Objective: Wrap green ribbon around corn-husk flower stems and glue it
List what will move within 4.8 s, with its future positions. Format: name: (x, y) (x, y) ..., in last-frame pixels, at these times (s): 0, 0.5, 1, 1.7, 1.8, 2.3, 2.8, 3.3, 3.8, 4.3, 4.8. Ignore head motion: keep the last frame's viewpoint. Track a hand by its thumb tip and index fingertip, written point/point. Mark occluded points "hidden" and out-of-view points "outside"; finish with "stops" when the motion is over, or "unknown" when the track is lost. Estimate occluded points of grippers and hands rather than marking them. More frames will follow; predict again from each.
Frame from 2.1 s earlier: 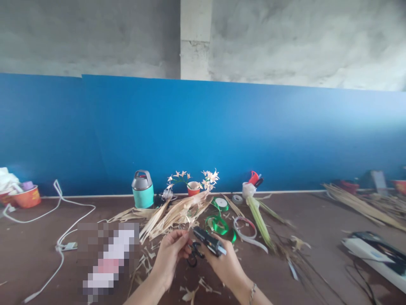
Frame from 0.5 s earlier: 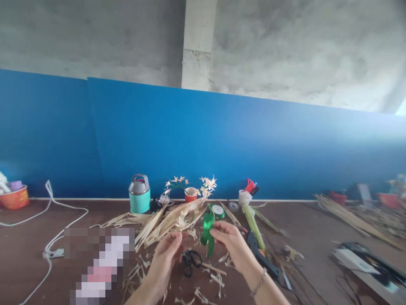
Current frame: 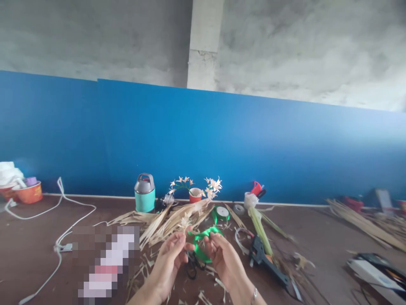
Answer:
small corn-husk flower: (185, 225) (188, 229) (187, 226) (187, 226) (187, 226) (189, 230) (189, 229) (191, 233) (190, 234) (192, 235) (194, 237)
left hand: (186, 238)/(186, 239) (189, 241)/(187, 243) (188, 239)/(187, 241) (188, 240)/(187, 241) (188, 240)/(188, 242) (190, 244)/(189, 246) (191, 241)/(189, 246) (195, 244)/(192, 251) (194, 244)/(192, 248) (194, 247)/(191, 250) (198, 248)/(194, 255)
right hand: (211, 233)/(215, 236) (206, 247)/(201, 235) (205, 241)/(204, 245) (204, 245)/(200, 245) (205, 241)/(204, 244) (202, 246)/(203, 245) (201, 245)/(200, 248) (199, 246)/(198, 256) (197, 247)/(197, 257) (197, 247)/(199, 255) (197, 245)/(200, 256)

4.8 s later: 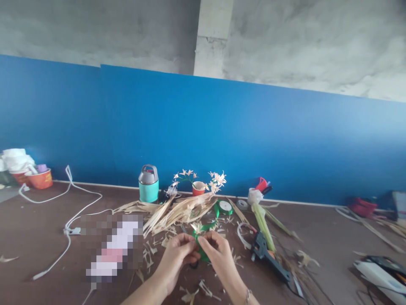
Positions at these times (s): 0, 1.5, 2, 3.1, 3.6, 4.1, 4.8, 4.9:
small corn-husk flower: (197, 229) (196, 230) (197, 231) (196, 234) (196, 235) (198, 236) (197, 245) (197, 246)
left hand: (200, 240)/(195, 246) (198, 236)/(197, 246) (198, 237)/(196, 249) (198, 240)/(196, 251) (198, 240)/(197, 252) (199, 242)/(198, 255) (197, 252)/(198, 259) (197, 255)/(197, 262)
right hand: (199, 236)/(202, 247) (200, 236)/(205, 249) (200, 237)/(202, 248) (201, 237)/(200, 248) (200, 239)/(199, 248) (201, 243)/(201, 249) (200, 254)/(200, 254) (200, 256)/(201, 256)

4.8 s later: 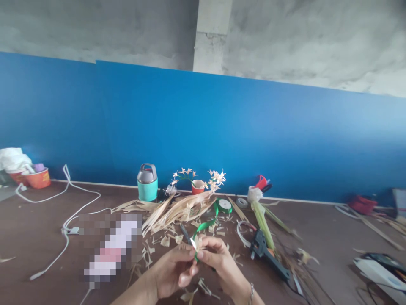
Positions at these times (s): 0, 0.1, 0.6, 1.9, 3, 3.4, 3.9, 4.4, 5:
small corn-husk flower: (196, 244) (195, 245) (196, 243) (199, 243) (195, 237) (193, 234) stops
green satin ribbon: (200, 230) (200, 231) (201, 230) (201, 233) (200, 238) (199, 240) (198, 241) (200, 238) (200, 232)
left hand: (196, 251)/(197, 258) (196, 254)/(196, 261) (197, 252)/(199, 256) (197, 244)/(196, 245) (197, 241)/(193, 244) (197, 238)/(195, 243) (196, 239)/(194, 242) (197, 241)/(191, 247) (198, 241)/(189, 248)
right hand: (198, 253)/(199, 253) (199, 255)/(200, 255) (199, 255)/(202, 253) (200, 241)/(198, 242) (198, 241)/(197, 242) (199, 240)/(198, 240) stops

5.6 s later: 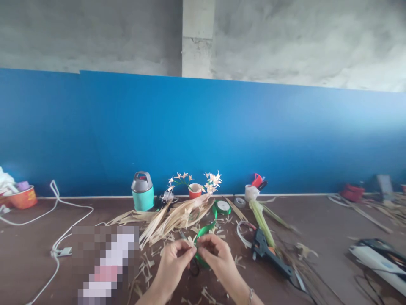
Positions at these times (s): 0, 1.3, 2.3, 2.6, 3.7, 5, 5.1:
green satin ribbon: (200, 238) (201, 237) (199, 246) (200, 247) (198, 247) (202, 254) (202, 255)
left hand: (196, 247)/(193, 258) (196, 246)/(193, 257) (196, 245)/(195, 253) (198, 246)/(196, 247) (195, 243)/(191, 250) (197, 245)/(195, 258) (198, 247)/(195, 261)
right hand: (198, 249)/(199, 246) (198, 248)/(198, 248) (194, 253)/(195, 260) (194, 253)/(195, 263) (199, 248)/(200, 255) (200, 247)/(197, 248) (200, 247)/(199, 250)

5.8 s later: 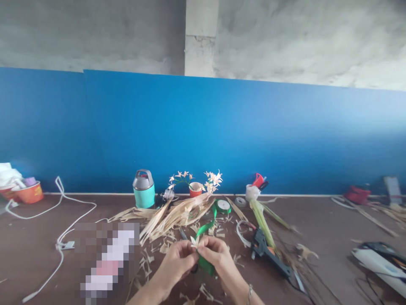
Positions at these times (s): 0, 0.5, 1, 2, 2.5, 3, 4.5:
green satin ribbon: (202, 258) (201, 256) (198, 248) (198, 250) (199, 252) (198, 249) (198, 249)
left hand: (204, 251)/(195, 258) (203, 251)/(194, 255) (198, 247)/(193, 253) (197, 243)/(195, 253) (197, 243)/(196, 246) (199, 242)/(194, 250) (197, 244)/(194, 252)
right hand: (198, 248)/(202, 252) (198, 245)/(201, 251) (197, 242)/(199, 253) (196, 246)/(201, 252) (193, 248)/(199, 257) stops

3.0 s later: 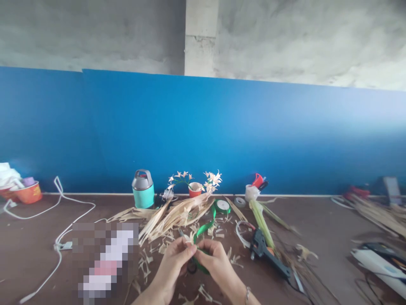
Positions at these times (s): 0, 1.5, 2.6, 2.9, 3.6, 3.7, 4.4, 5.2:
small corn-husk flower: (190, 241) (190, 242) (191, 244) (191, 241) (194, 240) (193, 240) (194, 247) (206, 227)
green satin ribbon: (197, 249) (197, 249) (196, 253) (196, 250) (198, 257) (197, 257) (198, 261) (194, 243)
left hand: (198, 242)/(193, 251) (196, 244)/(193, 252) (196, 247)/(193, 257) (197, 245)/(193, 253) (199, 249)/(195, 249) (199, 249)/(195, 248) (192, 262)/(194, 231) (196, 220)/(194, 219)
right hand: (190, 248)/(196, 258) (191, 252)/(196, 260) (192, 253)/(198, 268) (197, 253)/(196, 259) (196, 250)/(200, 256) (196, 250)/(200, 256) (206, 251)/(194, 242) (201, 219)/(193, 223)

